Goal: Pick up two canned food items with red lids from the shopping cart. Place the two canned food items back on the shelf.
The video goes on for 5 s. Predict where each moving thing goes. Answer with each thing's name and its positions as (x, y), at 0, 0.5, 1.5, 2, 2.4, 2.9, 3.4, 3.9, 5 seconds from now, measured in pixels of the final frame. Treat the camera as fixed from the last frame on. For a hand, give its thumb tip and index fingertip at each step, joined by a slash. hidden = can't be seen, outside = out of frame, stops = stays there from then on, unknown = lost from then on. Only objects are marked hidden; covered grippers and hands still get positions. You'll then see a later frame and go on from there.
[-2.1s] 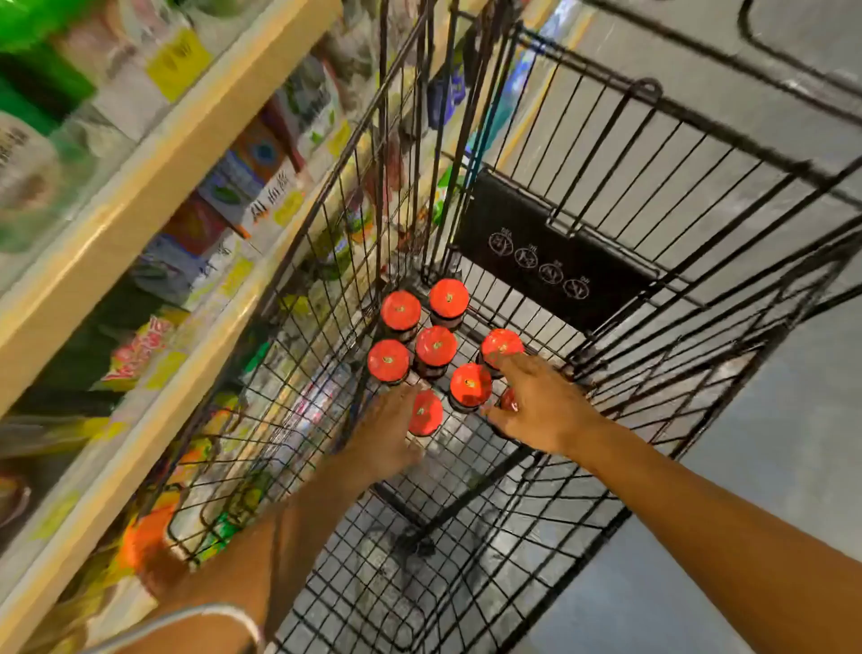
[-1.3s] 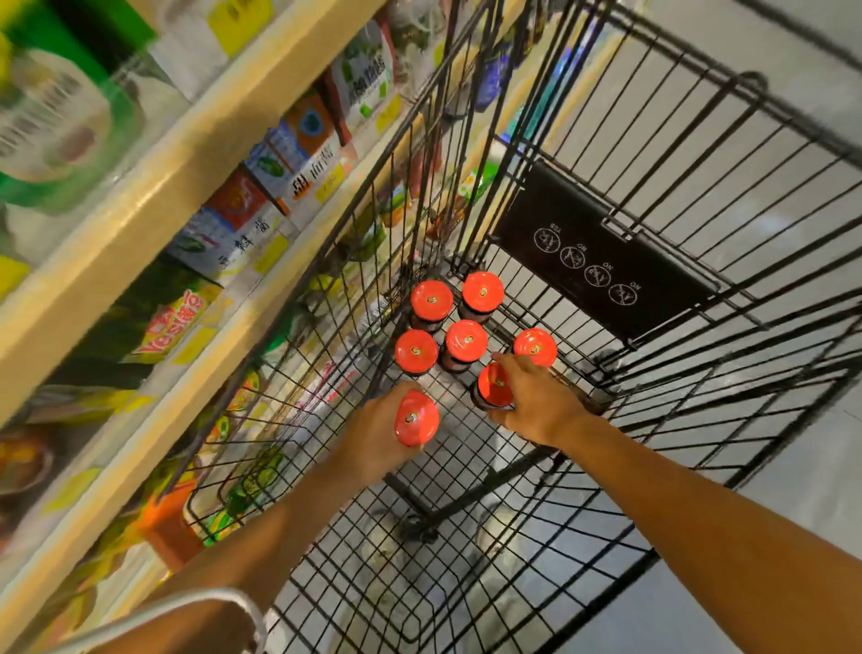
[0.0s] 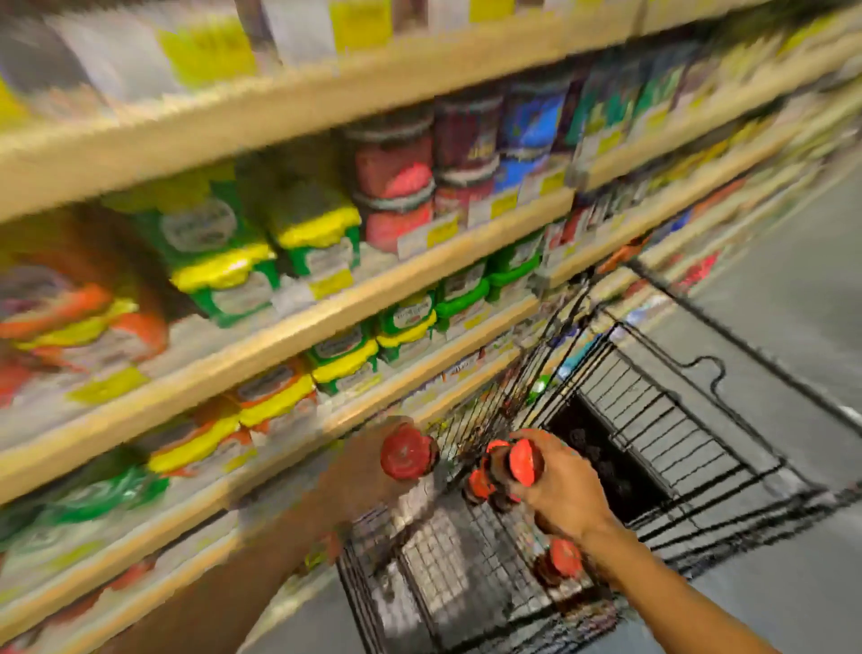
red-lidded sauce jar: (409, 453) (320, 351) hidden hidden hidden hidden hidden hidden hidden
red-lidded sauce jar: (516, 464) (484, 313) hidden hidden hidden hidden hidden hidden outside
left hand: (424, 488)/(417, 431) (336, 402)/(322, 302) unknown
right hand: (501, 490)/(510, 440) (462, 353)/(482, 258) unknown

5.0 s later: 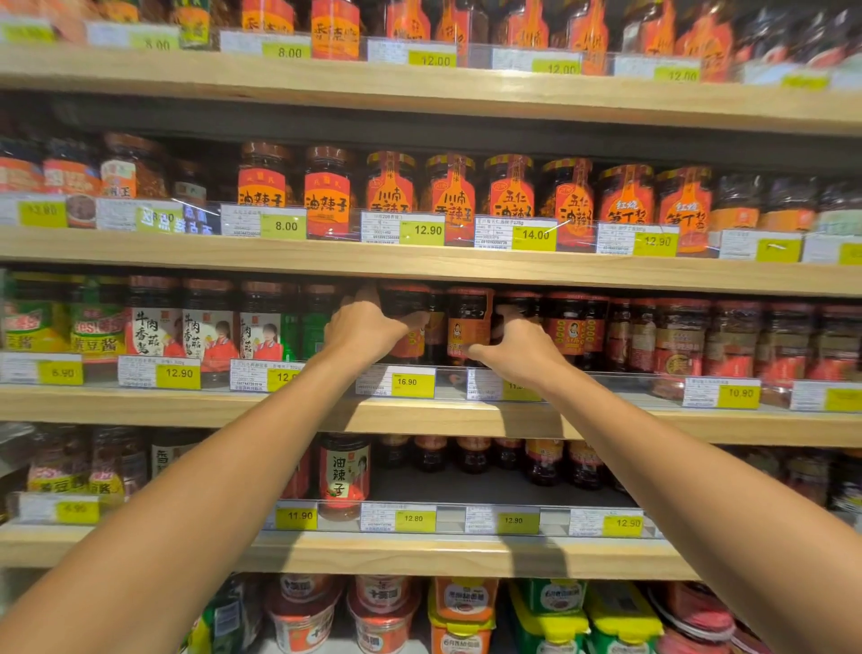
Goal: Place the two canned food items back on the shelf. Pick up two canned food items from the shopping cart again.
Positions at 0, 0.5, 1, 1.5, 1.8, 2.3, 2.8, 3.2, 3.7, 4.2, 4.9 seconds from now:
left hand: (437, 310)/(387, 321) (400, 322)/(377, 330) (445, 377)/(449, 329) (727, 538)/(718, 481) outside outside outside outside outside outside outside
right hand: (464, 345)/(496, 349) (463, 348)/(492, 356) (518, 368)/(537, 320) (805, 538)/(815, 466) outside outside outside outside outside outside outside

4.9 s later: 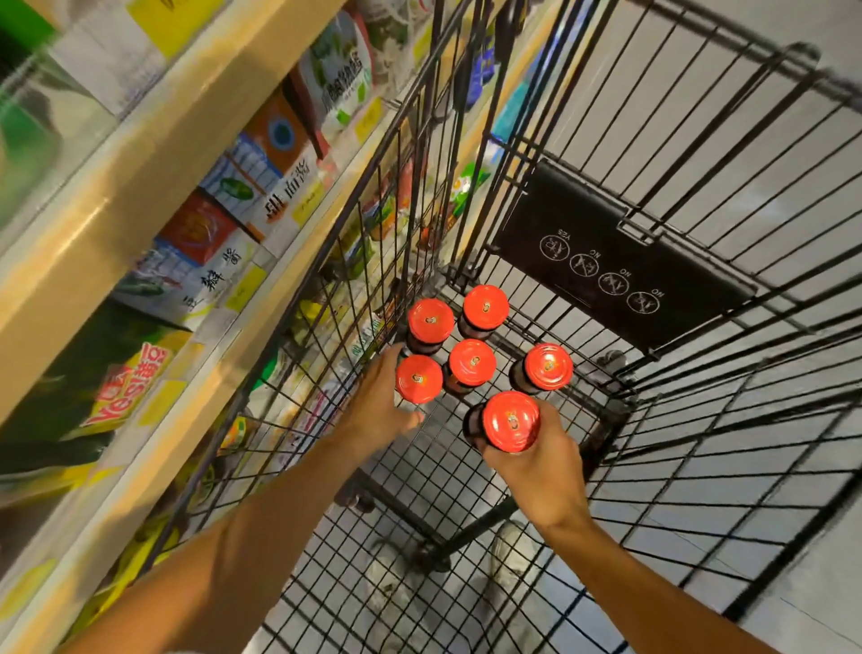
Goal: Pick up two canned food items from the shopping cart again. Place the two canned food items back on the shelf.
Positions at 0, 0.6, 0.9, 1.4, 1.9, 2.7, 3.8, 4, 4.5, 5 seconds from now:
red-lidded sauce jar: (418, 382) (416, 388) (398, 422) outside hidden hidden hidden hidden hidden hidden
red-lidded sauce jar: (504, 422) (506, 424) (509, 432) (673, 476) hidden hidden hidden hidden hidden hidden
left hand: (426, 419)/(397, 345) (431, 421)/(420, 374) (422, 459)/(397, 397) outside unknown
right hand: (476, 445)/(509, 410) (476, 449)/(510, 411) (477, 460)/(509, 414) (550, 596)/(657, 355) unknown

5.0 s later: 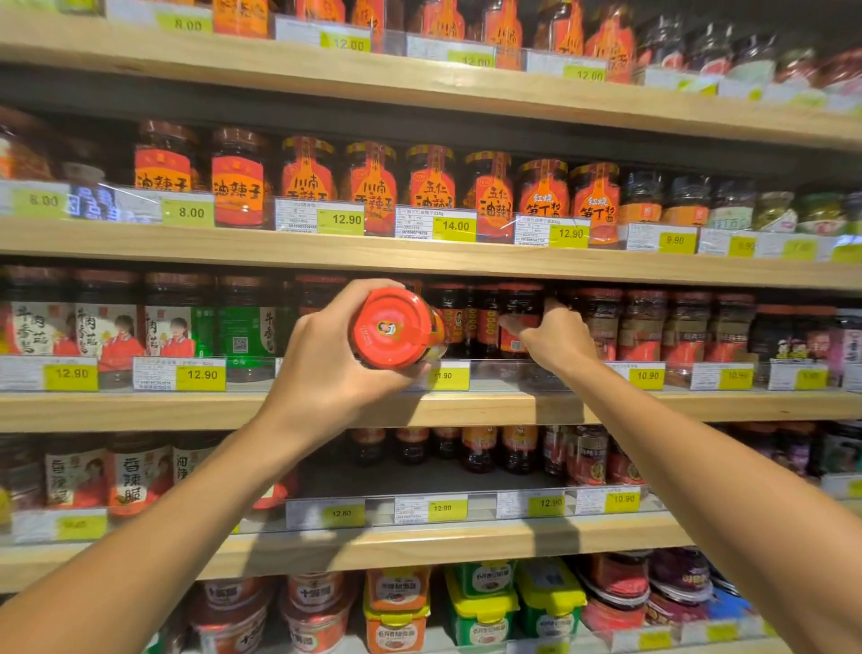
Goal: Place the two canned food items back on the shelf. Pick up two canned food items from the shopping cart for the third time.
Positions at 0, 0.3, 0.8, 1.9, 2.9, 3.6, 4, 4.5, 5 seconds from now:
red-lidded sauce jar: (399, 329) (429, 321) (455, 321) (462, 328) (464, 319) stops
left hand: (437, 372)/(409, 296) (459, 360)/(438, 293) (486, 352)/(446, 312) (480, 331)/(439, 333) outside/(758, 584) outside outside outside outside
right hand: (510, 323)/(537, 341) (512, 331)/(551, 339) (539, 333)/(575, 300) (553, 347)/(584, 309) outside outside outside outside outside

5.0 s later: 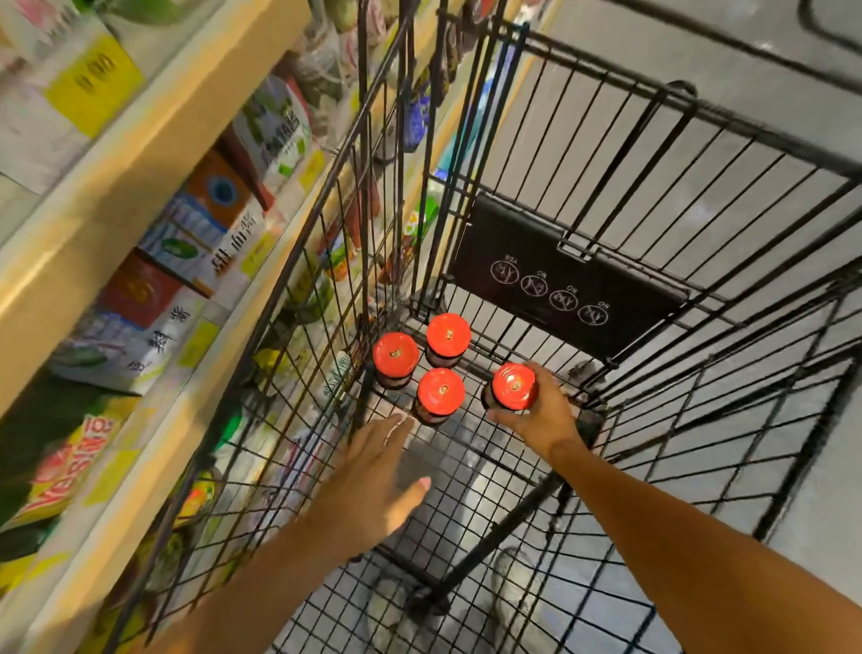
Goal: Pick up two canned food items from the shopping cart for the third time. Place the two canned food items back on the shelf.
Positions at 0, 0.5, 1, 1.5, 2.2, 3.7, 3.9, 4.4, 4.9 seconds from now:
red-lidded sauce jar: (438, 395) (438, 395) (440, 395) (437, 412) outside hidden hidden hidden hidden
red-lidded sauce jar: (510, 388) (514, 396) (521, 402) (521, 405) (706, 370) hidden hidden hidden hidden
left hand: (431, 478)/(411, 415) (437, 453)/(411, 396) (469, 427)/(430, 380) (464, 438)/(438, 401) outside/(48, 535) unknown
right hand: (487, 424)/(517, 371) (490, 419)/(517, 385) (497, 427)/(531, 384) (495, 432)/(531, 387) (617, 575)/(682, 274) unknown

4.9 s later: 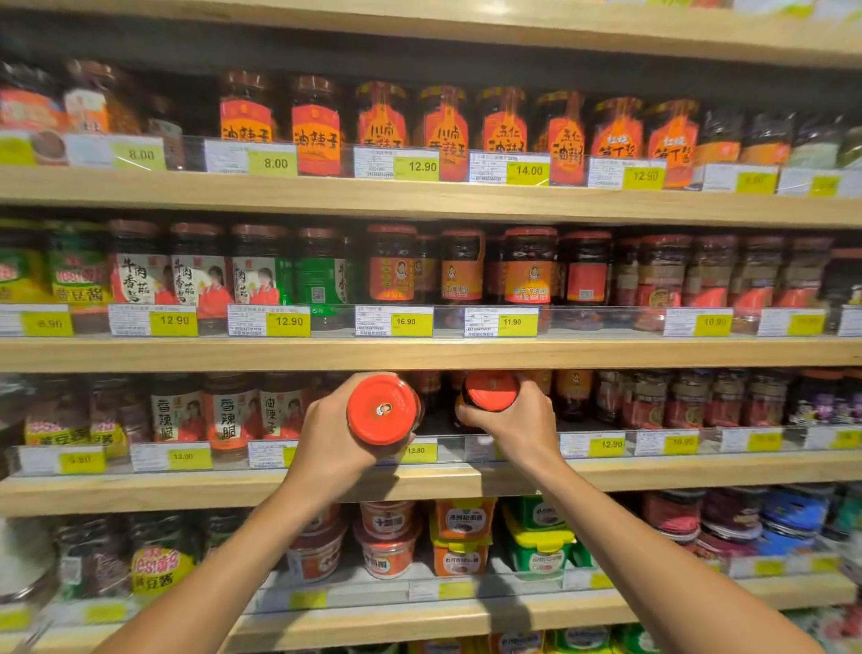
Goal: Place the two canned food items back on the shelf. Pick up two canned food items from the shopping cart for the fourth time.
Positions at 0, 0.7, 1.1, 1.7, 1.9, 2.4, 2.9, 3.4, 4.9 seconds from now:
red-lidded sauce jar: (385, 410) (383, 410) (396, 404) (413, 403) (419, 401) (425, 401) (427, 405) (427, 405) hidden
red-lidded sauce jar: (488, 394) (466, 401) (471, 398) (471, 398) (471, 398) (471, 398) (471, 398) (471, 398) hidden
left hand: (417, 442)/(398, 385) (412, 442)/(391, 387) (422, 436)/(403, 390) (447, 409)/(416, 422) (445, 396)/(412, 421) (445, 399)/(414, 423) (542, 480)/(526, 417) (807, 641)/(766, 548) outside
right hand: (457, 411)/(495, 400) (465, 388)/(485, 401) (483, 404)/(506, 422) (540, 424)/(562, 379) (549, 437)/(565, 392) (550, 452)/(561, 402) (641, 472)/(648, 421) outside outside

